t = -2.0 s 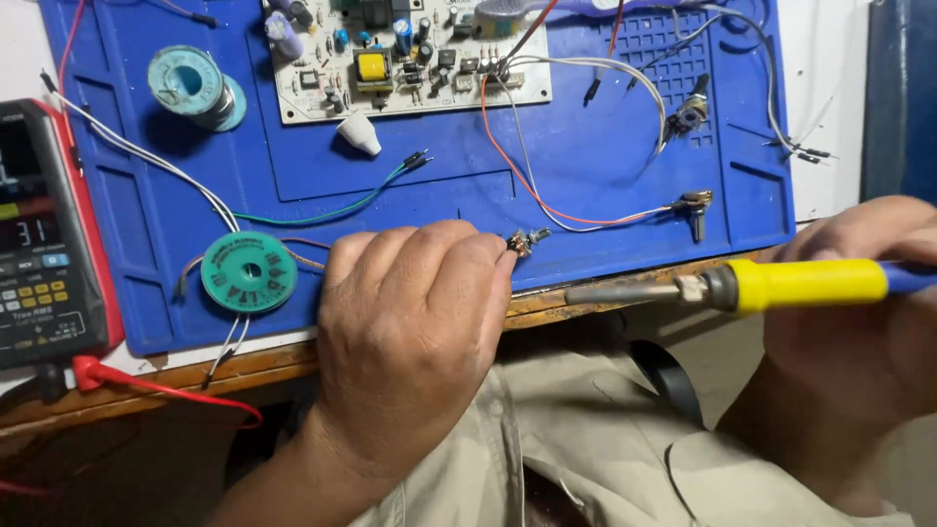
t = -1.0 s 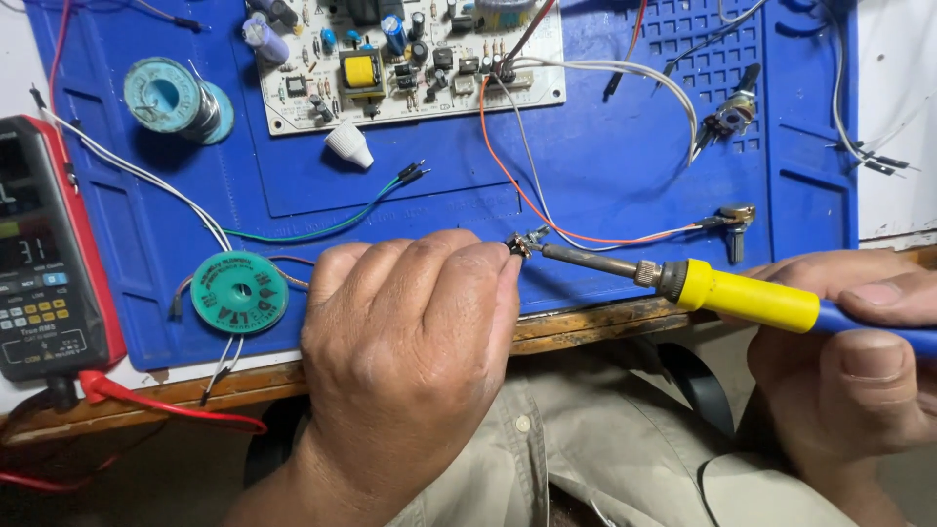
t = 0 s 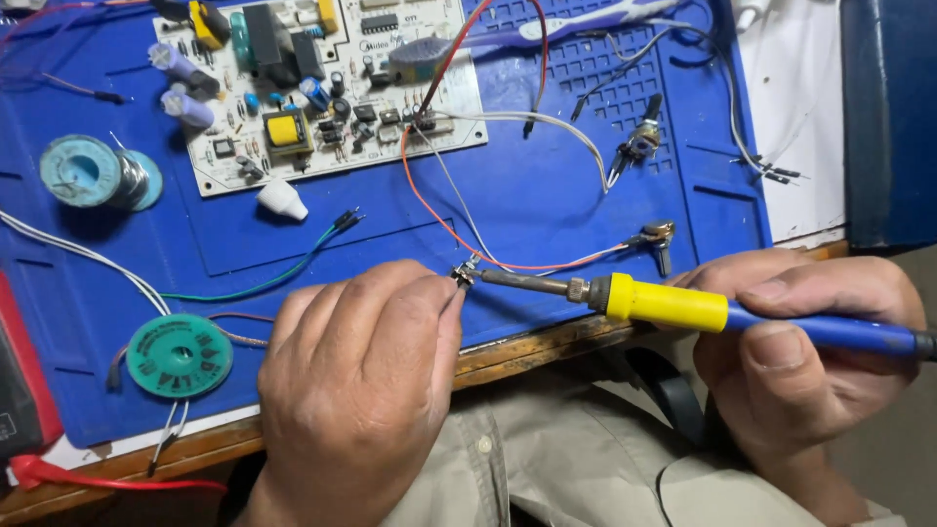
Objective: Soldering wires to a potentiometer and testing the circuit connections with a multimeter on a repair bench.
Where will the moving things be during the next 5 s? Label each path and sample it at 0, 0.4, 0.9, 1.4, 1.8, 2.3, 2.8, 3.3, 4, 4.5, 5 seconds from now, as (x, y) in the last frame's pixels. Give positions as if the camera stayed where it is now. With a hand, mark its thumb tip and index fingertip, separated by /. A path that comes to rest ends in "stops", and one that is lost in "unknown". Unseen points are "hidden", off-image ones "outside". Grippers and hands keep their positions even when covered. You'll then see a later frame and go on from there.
left hand: (452, 280)/(443, 291) (429, 281)/(446, 301) (421, 289)/(439, 304) (423, 286)/(431, 311) (431, 290)/(432, 310) (434, 300)/(434, 294) (445, 289)/(437, 298) (434, 286)/(437, 303) (436, 281)/(434, 305) (441, 283)/(434, 309) (433, 296)/(426, 323)
right hand: (772, 327)/(777, 294) (771, 340)/(767, 304) (770, 349)/(761, 310) (774, 353)/(762, 309) (776, 355)/(762, 309) (774, 349)/(762, 305) (763, 346)/(752, 298) (769, 343)/(761, 296) (781, 343)/(774, 295) (780, 343)/(771, 295) (773, 357)/(761, 308)

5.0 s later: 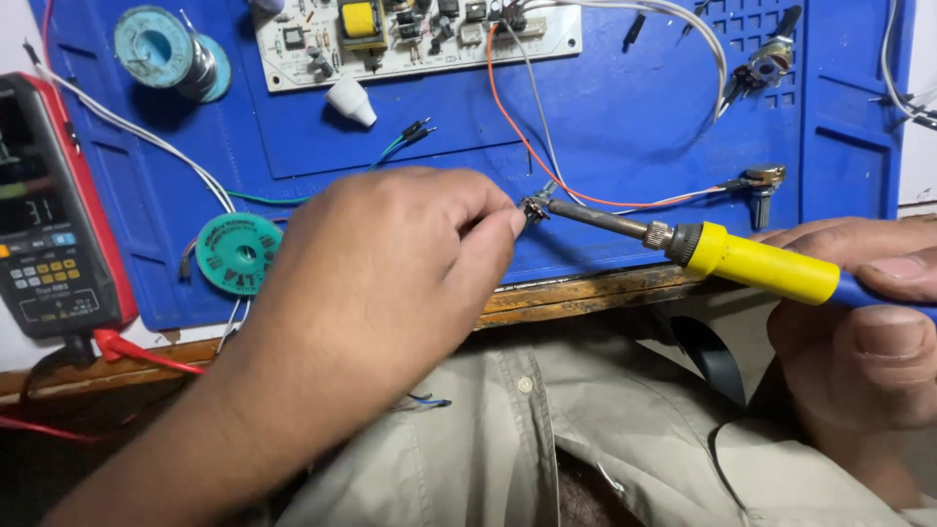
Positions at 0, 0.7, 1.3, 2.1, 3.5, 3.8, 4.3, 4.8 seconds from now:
yellow and blue soldering iron: (766, 266) (759, 269) (742, 283) (744, 275) (733, 276) (734, 277) (735, 286) (731, 292)
small metal potentiometer: (536, 205) (530, 208) (521, 220) (511, 195) (513, 190) (513, 189) (518, 198) (517, 203)
blue and dark jumper wire pair: (423, 400) (422, 360) (393, 415) (394, 405) (442, 367) hidden hidden hidden
left hand: (506, 220)/(492, 251) (507, 231)/(504, 291) (468, 235)/(474, 263) (460, 226)/(471, 241) (479, 208)/(479, 223) (481, 206)/(475, 225) (478, 210)/(480, 235) (475, 217)/(481, 248)
right hand: (893, 328)/(893, 270) (869, 353)/(863, 296) (866, 348)/(854, 303) (876, 343)/(870, 296) (870, 348)/(854, 303) (867, 347)/(851, 305) (868, 355)/(847, 311) (867, 357)/(844, 315)

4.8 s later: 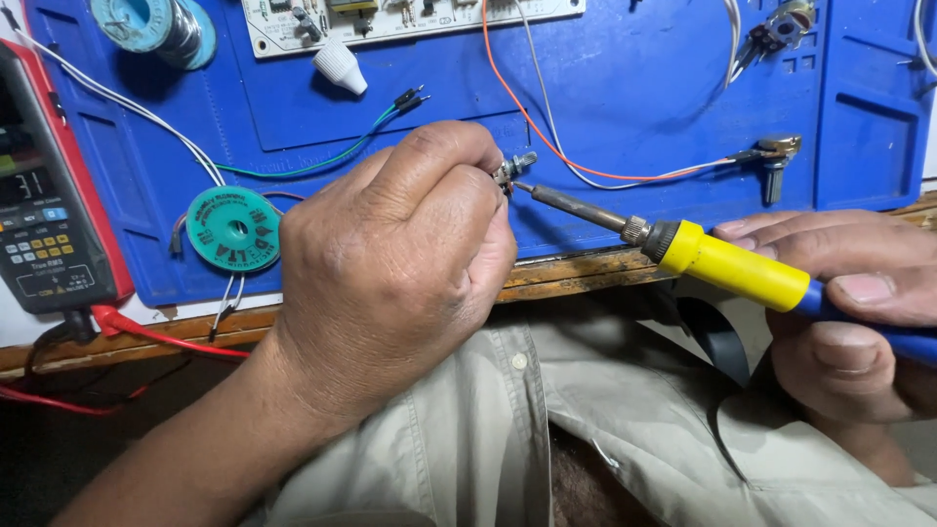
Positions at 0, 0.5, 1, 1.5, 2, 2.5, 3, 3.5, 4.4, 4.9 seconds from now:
yellow and blue soldering iron: (736, 268) (736, 269) (713, 291) (707, 292) (707, 295) (710, 291) (730, 280) (716, 289) stops
left hand: (464, 186)/(469, 219) (477, 183)/(477, 208) (478, 188)/(483, 203) (466, 192)/(470, 205) (468, 201)/(468, 204) (468, 197)/(472, 201) (460, 198)/(472, 212) (460, 205)/(462, 209) (469, 192)/(486, 188) (496, 197)/(493, 190)
right hand: (879, 336)/(857, 292) (872, 337)/(856, 292) (782, 353)/(800, 318) (771, 356)/(786, 329) (771, 360)/(783, 331) (783, 355)/(798, 320) (826, 338)/(842, 292) (808, 355)/(817, 306) (812, 350)/(824, 305) (803, 351)/(818, 306)

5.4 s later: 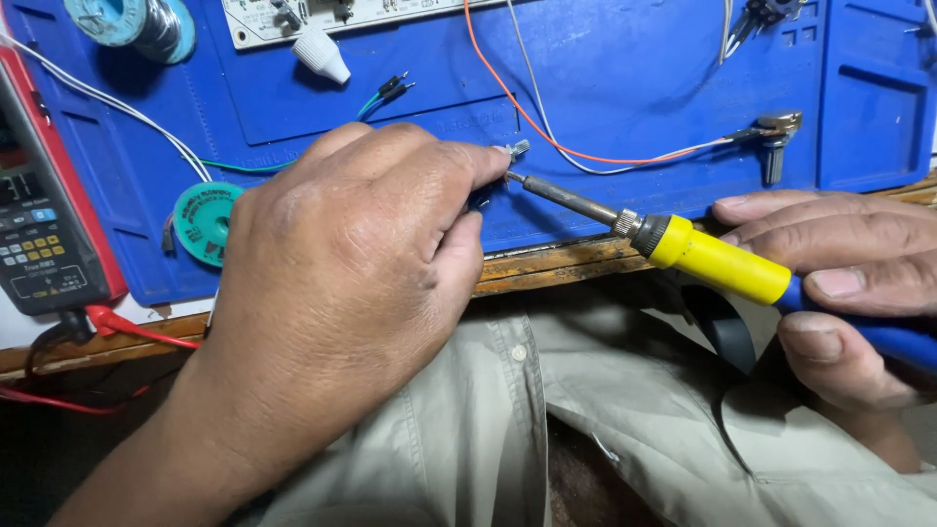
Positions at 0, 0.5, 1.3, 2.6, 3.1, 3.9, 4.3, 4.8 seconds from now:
yellow and blue soldering iron: (722, 263) (717, 261) (715, 265) outside hidden hidden hidden hidden
small metal potentiometer: (511, 152) (517, 146) (528, 153) (521, 118) stops
left hand: (447, 210)/(495, 169) (471, 206)/(489, 175) (468, 182)/(506, 167) outside (208, 93)/(157, 6) outside outside (297, 217)/(279, 167)
right hand: (815, 328)/(829, 278) (803, 326)/(814, 284) (797, 326)/(812, 290) outside unknown

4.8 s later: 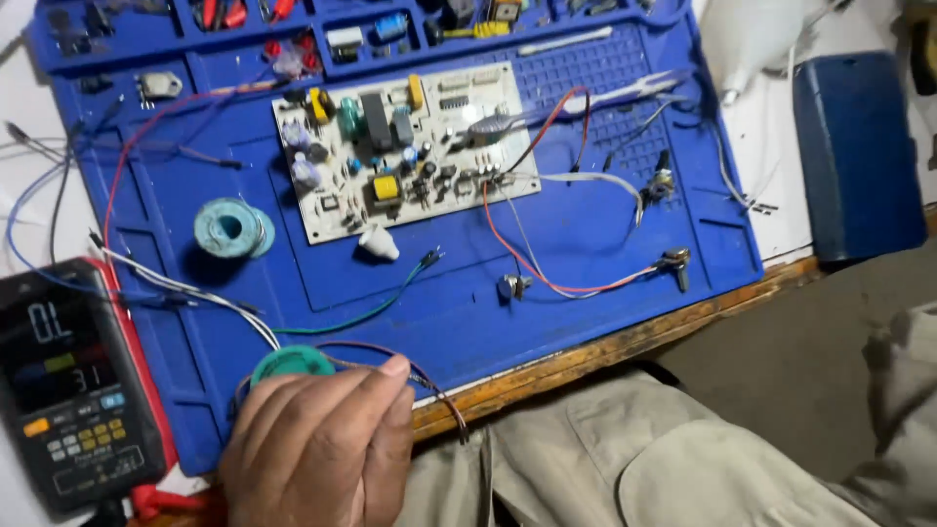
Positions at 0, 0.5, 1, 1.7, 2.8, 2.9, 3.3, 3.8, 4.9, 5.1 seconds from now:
small metal potentiometer: (511, 288) (531, 297) (528, 316) (516, 319) (500, 338) (502, 337) (511, 342) (525, 333) (519, 340) (521, 332)
left hand: (412, 393)/(399, 360) (515, 313)/(519, 285) (513, 322)/(518, 320) (507, 332)/(508, 288) (496, 347)/(495, 324) (496, 343)/(494, 327) (503, 344)/(503, 322) (528, 339)/(513, 328) (514, 343)/(508, 337) (517, 332)/(510, 331)

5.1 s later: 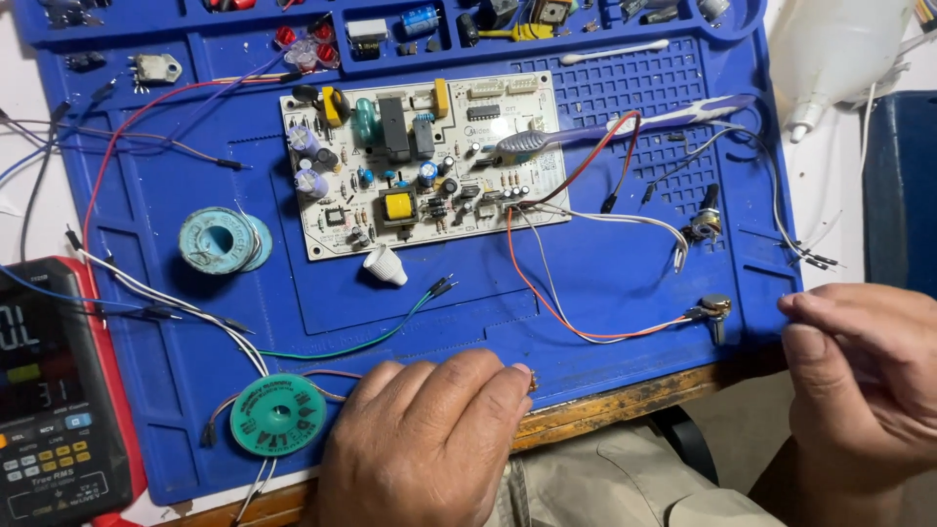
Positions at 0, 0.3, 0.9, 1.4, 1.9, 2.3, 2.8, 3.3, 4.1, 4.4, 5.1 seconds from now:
small metal potentiometer: (529, 381) (529, 373) (530, 371) (524, 379) (519, 376) (519, 375) (519, 375) (518, 373) (538, 371) (536, 388) (518, 410)
red and brown jumper wire pair: (618, 122) (618, 122) (618, 122) (618, 122) (618, 122) (618, 122) (618, 122) (618, 122) (618, 122) (615, 116) (595, 319)
left hand: (524, 379)/(516, 375) (511, 365)/(518, 371) (509, 366)/(522, 370) (512, 385)/(519, 362) (515, 390)/(515, 363) (513, 386)/(518, 359) (514, 382)/(514, 359) (515, 386)/(516, 359) (537, 381)/(531, 367) (533, 392)/(527, 383) (520, 418)/(510, 405)
right hand: (802, 316)/(810, 306) (796, 308)/(804, 302) (795, 296)/(799, 285) (789, 291)/(794, 283) (724, 305)/(745, 275) (723, 310)/(757, 277) (748, 243)/(751, 211) (783, 260)/(771, 233) (745, 219)/(769, 138) (633, 128)/(624, 98) (587, 448)/(565, 404)

